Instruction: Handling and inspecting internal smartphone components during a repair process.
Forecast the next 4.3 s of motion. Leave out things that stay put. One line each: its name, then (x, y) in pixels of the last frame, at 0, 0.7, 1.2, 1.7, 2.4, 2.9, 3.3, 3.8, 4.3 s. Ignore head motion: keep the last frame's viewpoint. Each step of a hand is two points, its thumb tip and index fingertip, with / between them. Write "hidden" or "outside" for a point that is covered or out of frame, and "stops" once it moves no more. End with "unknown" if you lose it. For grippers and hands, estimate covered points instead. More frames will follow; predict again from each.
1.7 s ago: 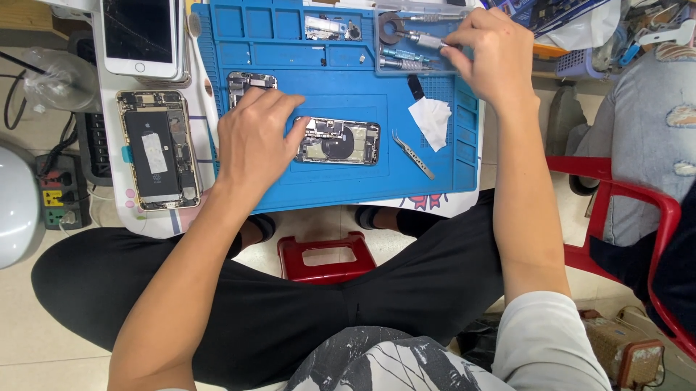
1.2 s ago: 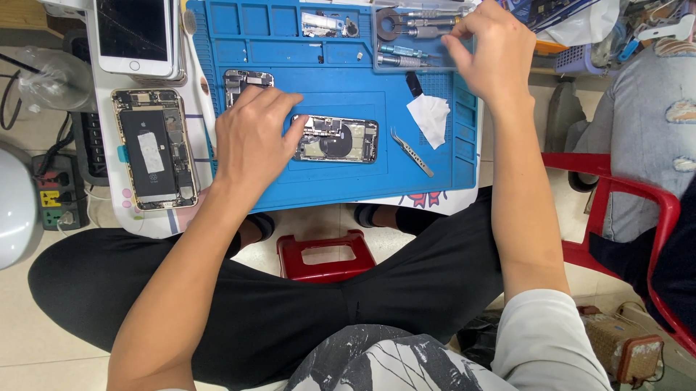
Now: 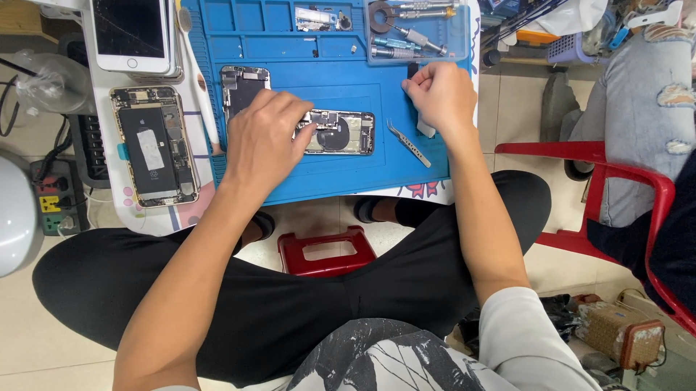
small black piece: (412, 72) (436, 54) (444, 55) (451, 57) stops
clear plastic tool box: (416, 32) (416, 32) (417, 33) (416, 50) stops
left hand: (312, 123)/(308, 108) (313, 125)/(310, 109) (313, 123)/(310, 107) (313, 123)/(310, 108) (246, 73)/(242, 53) (257, 78)/(250, 62) (266, 78)/(250, 58) (277, 81)/(251, 43) (281, 76)/(248, 26)
right hand: (406, 81)/(411, 91) (438, 68)/(443, 69) (447, 67)/(454, 55) (458, 85)/(452, 83) (499, 51)/(492, 49) (474, 38)/(473, 42) (474, 48)/(473, 52) (476, 47)/(470, 50) (473, 41)/(468, 49)

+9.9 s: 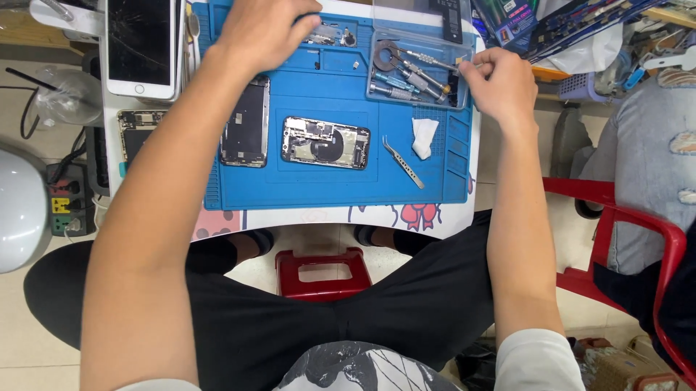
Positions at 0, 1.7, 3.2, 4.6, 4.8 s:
left hand: (315, 22)/(315, 8) (378, 37)/(381, 38) (330, 28)/(332, 26) (318, 30)/(323, 32) (325, 30)/(327, 29)
right hand: (464, 62)/(471, 63) (478, 70)/(475, 81) (476, 87)/(480, 80) (479, 96)/(479, 99) (480, 97)/(479, 101)

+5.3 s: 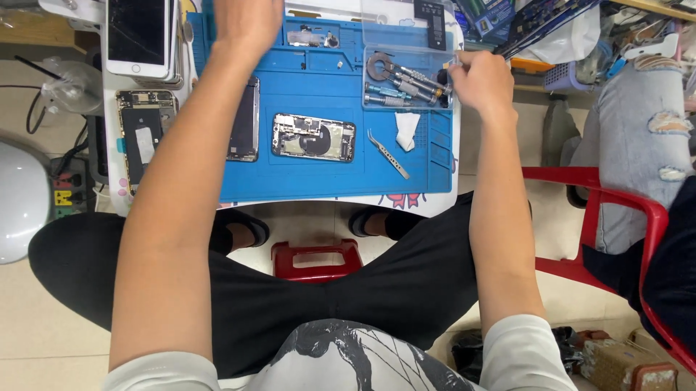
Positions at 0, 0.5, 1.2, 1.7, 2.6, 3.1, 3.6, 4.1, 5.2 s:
white tissue: (407, 130) (407, 130) (407, 130) (407, 130) (396, 128) (443, 125) (437, 59) stops
curved metal tweezers: (388, 156) (388, 156) (378, 146) (442, 96) (420, 124) (479, 124) (458, 61) (463, 82) (437, 135)
right hand: (454, 65)/(454, 57) (445, 100)/(438, 106) (382, 152)/(384, 147) (425, 101)/(432, 93) (404, 122)/(413, 121) (451, 123)/(458, 124) (437, 62)/(444, 56) (459, 89)/(452, 89) (344, 147)/(344, 115)

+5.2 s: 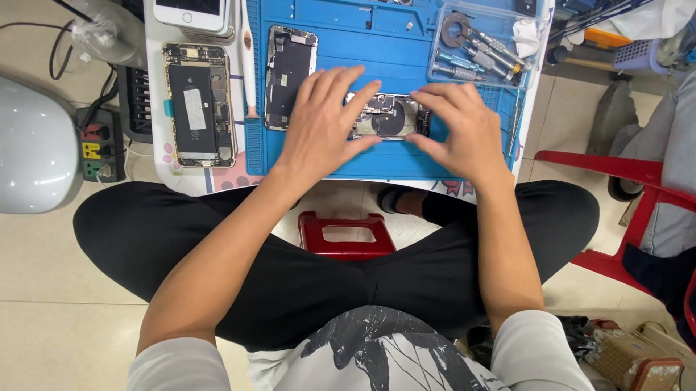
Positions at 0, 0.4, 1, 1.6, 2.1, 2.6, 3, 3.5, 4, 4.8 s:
phone screen assembly: (289, 78) (296, 75) (300, 76) (303, 76) (297, 70) (317, 74) (357, 113) (385, 127) (398, 143) (379, 148)
open phone chassis with charging coil: (387, 117) (385, 119) (392, 128) (387, 132) (386, 134) (374, 137) (396, 140) (389, 137) stops
left hand: (379, 137)/(374, 81) (322, 101)/(285, 40) (313, 94)/(296, 35) (310, 83)/(300, 32) (302, 81)/(290, 36) (330, 80)/(310, 36) (378, 118)/(342, 86) (394, 144)/(379, 110) (397, 144)/(399, 140) (371, 125)/(365, 103)
right hand: (409, 130)/(416, 94) (400, 142)/(403, 102) (396, 159)/(408, 108) (394, 162)/(401, 111) (395, 162)/(401, 112) (380, 160)/(389, 113) (359, 169)/(366, 126) (426, 132)/(425, 129) (417, 143)/(417, 144) (428, 144)/(429, 122)

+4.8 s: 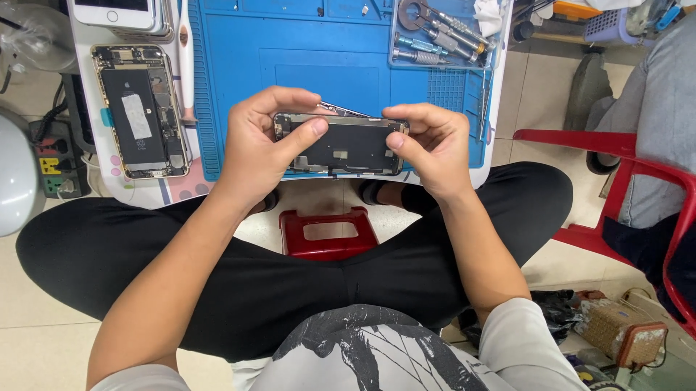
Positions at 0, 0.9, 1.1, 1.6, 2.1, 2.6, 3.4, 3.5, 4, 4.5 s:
phone screen assembly: (340, 144) (329, 139) (328, 132) (349, 125) (361, 119) (353, 133) (330, 121) (330, 120) (323, 116) (322, 114)
left hand: (323, 122)/(314, 99) (285, 105)/(305, 86) (283, 96)/(309, 81) (266, 100)/(327, 75) (286, 158)/(302, 54) (332, 175)/(299, 88) (280, 116)/(270, 86) (276, 117)/(273, 83) (280, 103)/(273, 70) (296, 113)/(276, 77)
right hand: (390, 136)/(390, 113) (402, 133)/(389, 101) (404, 136)/(388, 112) (402, 140)/(407, 117) (415, 140)/(413, 108) (392, 156)/(419, 111) (367, 166)/(401, 117) (368, 168)/(399, 118) (364, 169)/(405, 102) (360, 157)/(397, 98)

